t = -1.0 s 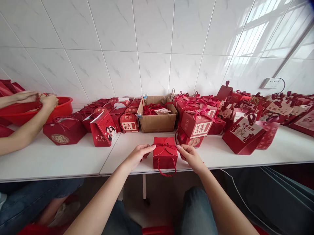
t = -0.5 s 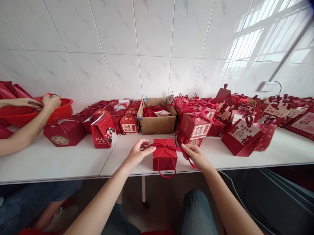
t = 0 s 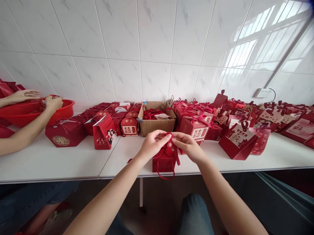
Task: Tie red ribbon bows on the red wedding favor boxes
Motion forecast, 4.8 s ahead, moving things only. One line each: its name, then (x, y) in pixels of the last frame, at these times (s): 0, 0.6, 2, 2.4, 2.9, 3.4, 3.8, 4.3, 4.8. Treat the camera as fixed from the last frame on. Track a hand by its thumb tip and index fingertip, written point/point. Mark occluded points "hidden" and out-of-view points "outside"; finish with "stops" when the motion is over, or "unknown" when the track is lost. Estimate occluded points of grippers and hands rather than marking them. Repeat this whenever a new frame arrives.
red satin bow ribbon: (169, 142) (165, 146) (162, 145) stops
left hand: (171, 135)/(170, 136) (157, 139)/(153, 141) (161, 126)/(159, 126) (158, 145)/(155, 147) (163, 148)/(161, 147) (161, 148)/(158, 150) (160, 148)/(158, 149) (158, 147)/(159, 150) (160, 144)/(158, 144)
right hand: (172, 139)/(169, 137) (167, 142)/(168, 146) (161, 145)/(161, 153) (162, 145)/(162, 154) (162, 145)/(164, 153) (162, 145)/(164, 145) (163, 146)/(160, 146) (164, 148)/(163, 149) (161, 147)/(161, 153)

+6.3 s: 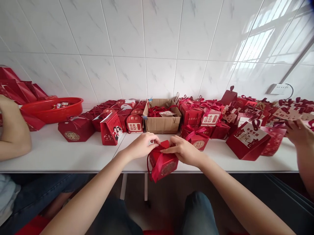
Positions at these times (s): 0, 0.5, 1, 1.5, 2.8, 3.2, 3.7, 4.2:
red satin bow ribbon: (160, 154) (161, 155) (161, 153) (162, 151) (162, 150) (163, 148) (165, 147) (167, 148)
left hand: (159, 144)/(161, 147) (159, 151)/(160, 151) (159, 147)/(160, 152) (157, 148)/(158, 149) (159, 145)/(157, 150) (165, 144)/(164, 147) (168, 145)/(157, 148) (170, 148)/(157, 150)
right hand: (173, 148)/(160, 152) (174, 149)/(158, 155) (172, 150)/(158, 154) (171, 151)/(159, 156) (171, 153)/(158, 157) (170, 147)/(163, 150) (170, 143)/(170, 143) (170, 141)/(175, 140)

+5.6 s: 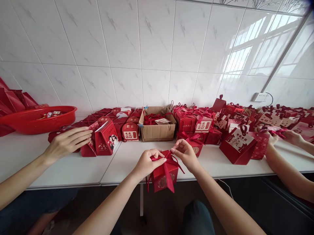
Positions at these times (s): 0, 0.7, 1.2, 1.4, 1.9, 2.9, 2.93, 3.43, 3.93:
red hexagonal favor box with cord handles: (164, 174) (164, 174) (164, 172) (164, 172) (162, 171) (161, 168) (161, 168) (161, 165) (160, 166)
red satin bow ribbon: (167, 159) (167, 158) (164, 158) (161, 157) stops
red hexagonal favor box with gold emblem and bow: (193, 146) (193, 146) (193, 146) (193, 146) (193, 146) (193, 146) (193, 146) (192, 147) (235, 116)
left hand: (165, 159)/(154, 162) (168, 158)/(154, 160) (162, 154)/(158, 160) (159, 148)/(158, 160) (157, 151)/(162, 154) (147, 146)/(154, 149) (145, 149)/(153, 147) (155, 180)/(147, 148) (155, 180)/(149, 150)
right hand: (172, 149)/(178, 147) (173, 148)/(181, 147) (176, 146)/(177, 145) (166, 153)/(165, 153) (158, 157)/(159, 159) (175, 150)/(171, 143) (179, 150)/(177, 142) (189, 155)/(207, 141) (221, 121)/(248, 113)

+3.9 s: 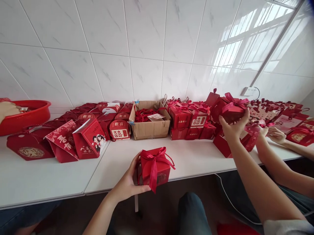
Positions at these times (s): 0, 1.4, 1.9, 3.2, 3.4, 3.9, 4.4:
red hexagonal favor box with cord handles: (155, 168) (191, 155) (215, 140) (211, 141) stops
red satin bow ribbon: (154, 159) (191, 146) (217, 134) stops
red hexagonal favor box with gold emblem and bow: (232, 111) (214, 120) stops
red favor box with bride and groom picture: (90, 139) (90, 139) (90, 139) (90, 139) (90, 139) (113, 148) (145, 153)
left hand: (149, 185)/(142, 151) (156, 186)/(155, 162) (156, 186)/(155, 163) (128, 183)/(128, 171) (97, 158)/(93, 154) (121, 143)/(114, 138) (144, 136)/(138, 128)
right hand: (218, 117)/(244, 108) (192, 164)/(203, 144) (210, 143)/(228, 135) (162, 155)/(160, 140) (144, 150)/(138, 144) (146, 149)/(143, 142) (154, 136)/(155, 132)

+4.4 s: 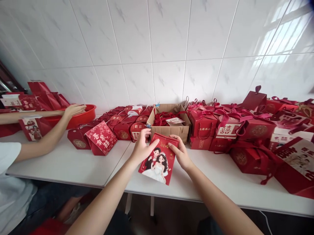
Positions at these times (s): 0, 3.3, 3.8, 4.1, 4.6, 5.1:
red favor box with bride and groom picture: (158, 159) (157, 170) (157, 169) (156, 164) (153, 153) (157, 150)
cardboard box of ribbons: (169, 124) (164, 116) (164, 116) (165, 118) (167, 122) (167, 122)
gold strap handle: hidden hidden hidden hidden (199, 169) outside
pink satin ribbon strip: hidden (159, 125) (167, 128) (167, 142) (166, 126) (166, 126)
left hand: (158, 141)/(153, 132) (158, 140)/(160, 150) (158, 141)/(160, 149) unknown
right hand: (169, 143)/(170, 138) (164, 116)/(161, 115) (163, 114)/(165, 115) (169, 118)/(170, 120) (197, 156)/(198, 152) (210, 212)/(198, 207)

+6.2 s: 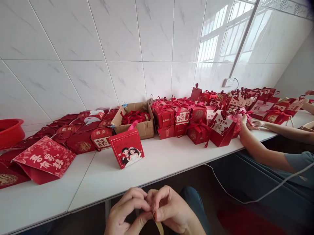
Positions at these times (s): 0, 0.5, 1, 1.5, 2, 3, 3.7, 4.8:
red favor box with bride and groom picture: (127, 149) (127, 149) (127, 149) (127, 149) (126, 152) (140, 179) (144, 180) (155, 193)
gold strap handle: (158, 222) (164, 226) (149, 233) (143, 224) (158, 206) (137, 183) (142, 188) (147, 198)
left hand: (152, 210)/(149, 216) (152, 210)/(156, 212) (145, 212)/(147, 215) (139, 201)/(140, 200) (111, 146)/(110, 147) (128, 167)/(131, 169) (132, 183)/(135, 186) (143, 206)/(133, 205)
right hand: (155, 226)/(154, 212) (157, 215)/(158, 205) (150, 217)/(152, 214) (149, 208)/(151, 207) (166, 194)/(166, 193) (146, 167)/(147, 165) (147, 175)/(147, 173) (157, 188)/(168, 186)

